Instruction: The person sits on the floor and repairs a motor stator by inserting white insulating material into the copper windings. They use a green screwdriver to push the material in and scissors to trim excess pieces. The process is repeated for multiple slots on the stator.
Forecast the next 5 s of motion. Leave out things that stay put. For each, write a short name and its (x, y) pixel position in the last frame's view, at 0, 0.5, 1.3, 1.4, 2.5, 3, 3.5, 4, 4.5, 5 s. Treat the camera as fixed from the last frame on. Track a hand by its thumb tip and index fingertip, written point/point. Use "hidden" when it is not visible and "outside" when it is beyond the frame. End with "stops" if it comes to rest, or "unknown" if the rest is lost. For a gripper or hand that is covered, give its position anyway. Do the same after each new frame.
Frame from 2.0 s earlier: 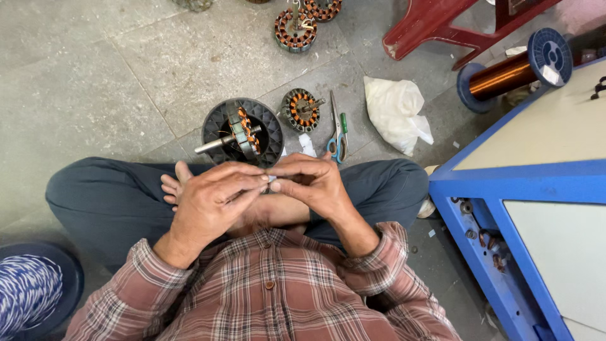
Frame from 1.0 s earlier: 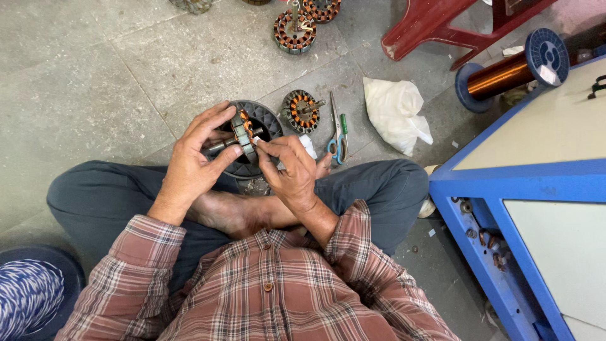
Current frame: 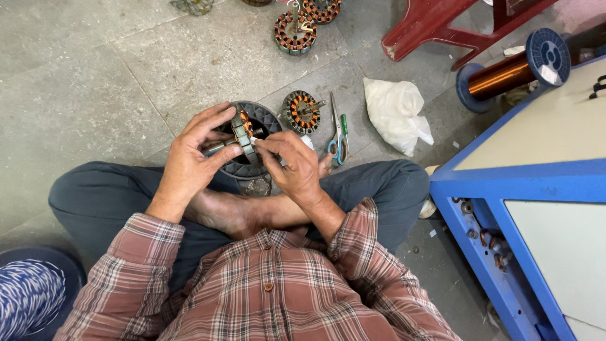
green-handled screwdriver: (344, 127) (344, 127) (344, 127) (344, 127) (344, 127) (344, 127) (344, 127) (344, 127) (340, 125) (329, 131)
left hand: (240, 151)/(235, 112) (236, 145)/(234, 111) (236, 145)/(232, 111) (235, 145)/(231, 113) (233, 149)/(229, 141) (232, 143)/(224, 136) (216, 145)/(216, 129) (255, 178)/(226, 94) (256, 175)/(226, 100) (239, 156)/(236, 106)
right hand: (258, 149)/(260, 140) (258, 148)/(256, 139) (257, 144)/(253, 134) (255, 144)/(250, 132) (253, 145)/(251, 138) (251, 142)/(247, 121) (307, 119)/(311, 112) (338, 136)/(350, 131) (341, 134)/(349, 133) (315, 140)/(326, 129)

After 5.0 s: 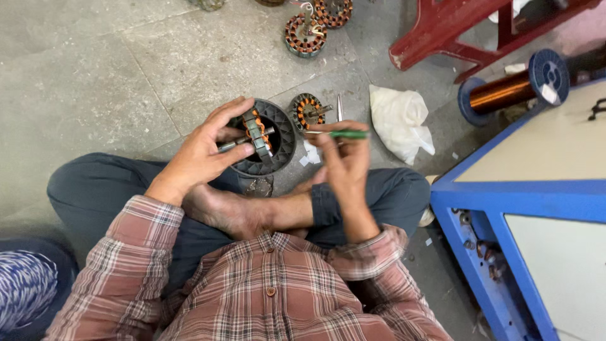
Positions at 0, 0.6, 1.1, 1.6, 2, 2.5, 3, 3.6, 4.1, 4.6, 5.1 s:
green-handled screwdriver: (345, 134) (301, 166) (305, 152) (322, 167) (318, 177) (312, 162) (292, 160) (316, 133) (314, 130) (358, 128) (356, 127)
left hand: (250, 153)/(250, 103) (251, 151)/(250, 104) (250, 152)/(252, 111) (248, 151)/(250, 110) (247, 151)/(250, 109) (252, 161)/(239, 134) (262, 164)/(240, 146) (262, 165)/(239, 150) (262, 163)/(237, 151) (254, 159)/(238, 133) (240, 153)/(226, 133)
right hand: (325, 142)/(337, 132) (271, 154)/(283, 148) (272, 145)/(289, 137) (276, 154)/(296, 145) (271, 151)/(286, 146) (274, 145)/(280, 136) (265, 139)/(276, 124) (269, 129)/(279, 93) (264, 128)/(275, 102) (346, 136)/(354, 123) (303, 147)/(317, 139)

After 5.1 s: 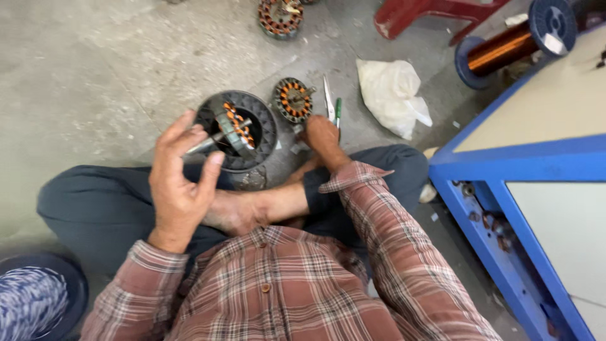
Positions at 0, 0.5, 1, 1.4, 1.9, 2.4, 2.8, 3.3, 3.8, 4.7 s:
scissors with blue and grey handles: (329, 108) (329, 108) (329, 108) (329, 108) (332, 105) (326, 113) (310, 153) (281, 199) (290, 175) (273, 157)
small white insulation piece: hidden hidden (298, 130) (282, 169) (277, 170) (280, 162) (276, 143) (267, 143) (264, 148) (263, 177)
left hand: (220, 153)/(201, 134) (219, 159)/(204, 142) (256, 182)/(252, 167) (279, 176)/(277, 151) (275, 175)/(273, 158) (276, 169)/(276, 153) (274, 151)/(272, 135) (266, 147)/(266, 133) (263, 151)/(261, 137) (256, 184)/(256, 172)
right hand: (297, 137)/(310, 127) (301, 135)/(309, 126) (308, 130)/(307, 124) (312, 138)/(310, 129) (329, 123)/(333, 117) (330, 127)/(338, 115) (312, 189)/(315, 140) (284, 237)/(288, 178) (288, 208)/(297, 161) (278, 176)/(275, 165)

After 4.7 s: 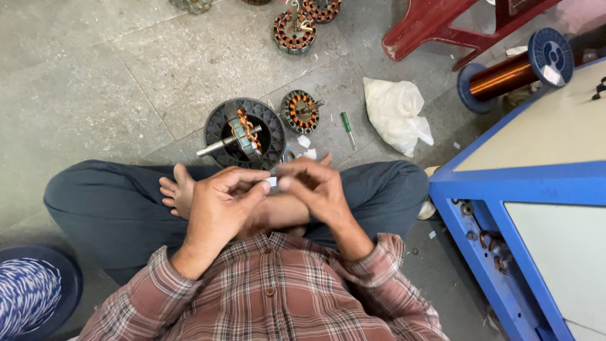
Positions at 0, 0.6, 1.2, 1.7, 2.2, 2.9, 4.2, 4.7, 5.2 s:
small white insulation piece: (272, 181) (276, 190) (280, 193) (275, 194) (275, 191) (274, 189) (258, 141) (258, 143) hidden
left hand: (266, 187)/(266, 176) (270, 196)/(271, 185) (271, 197)/(270, 192) (273, 203)/(271, 190) (269, 200)/(269, 189) (268, 198)/(268, 186) (244, 154)/(234, 111) (239, 147)/(234, 112) (239, 146)/(233, 112)
right hand: (286, 181)/(284, 171) (286, 197)/(285, 186) (287, 199)/(287, 188) (284, 196)/(279, 183) (281, 195)/(281, 187) (282, 195)/(281, 186) (263, 150)/(264, 140) (264, 149)/(260, 136) (265, 143)/(262, 135)

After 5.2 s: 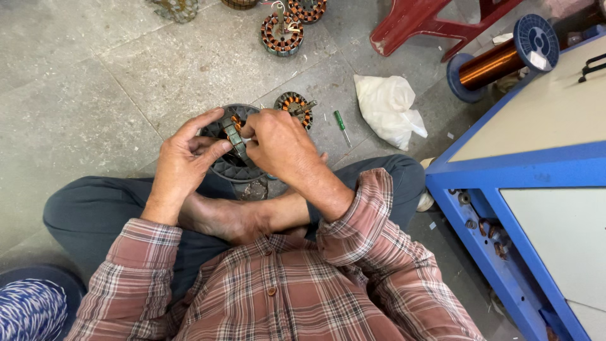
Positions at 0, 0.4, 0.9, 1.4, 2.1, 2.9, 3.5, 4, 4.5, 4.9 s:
green-handled screwdriver: (341, 123) (341, 123) (341, 123) (341, 123) (341, 123) (337, 120) (341, 121) (321, 146) (274, 167) (273, 134)
left hand: (229, 147)/(220, 113) (230, 147)/(221, 114) (230, 148)/(224, 137) (228, 147)/(224, 138) (227, 144)/(223, 137) (217, 147)/(210, 116) (257, 172)/(226, 99) (237, 158)/(229, 110) (236, 156)/(231, 114) (236, 156)/(231, 117)
right hand: (254, 141)/(250, 133) (249, 137)/(243, 132) (245, 140)/(240, 129) (246, 139)/(244, 133) (246, 140)/(242, 128) (334, 135)/(340, 127) (337, 140)/(343, 130) (299, 148)/(304, 142) (257, 159)/(260, 152) (256, 142)/(262, 131)

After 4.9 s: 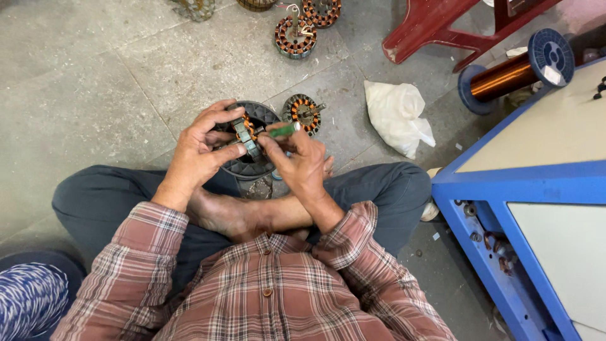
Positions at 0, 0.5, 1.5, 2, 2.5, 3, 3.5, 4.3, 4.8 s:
green-handled screwdriver: (281, 131) (298, 151) (303, 139) (266, 133) (274, 110) (272, 102) (318, 90) (339, 127) (339, 127)
left hand: (244, 152)/(241, 112) (240, 151)/(238, 111) (241, 152)/(223, 119) (258, 167)/(233, 148) (258, 164)/(233, 147) (258, 164)/(234, 148) (255, 159)/(233, 139) (255, 166)/(219, 98) (225, 161)/(203, 134)
right hand: (264, 138)/(271, 128) (269, 150)/(272, 147) (276, 142)/(279, 135) (257, 139)/(253, 121) (258, 126)/(264, 104) (256, 123)/(261, 98) (298, 111)/(308, 88) (307, 149)/(316, 142) (318, 148)/(318, 144)

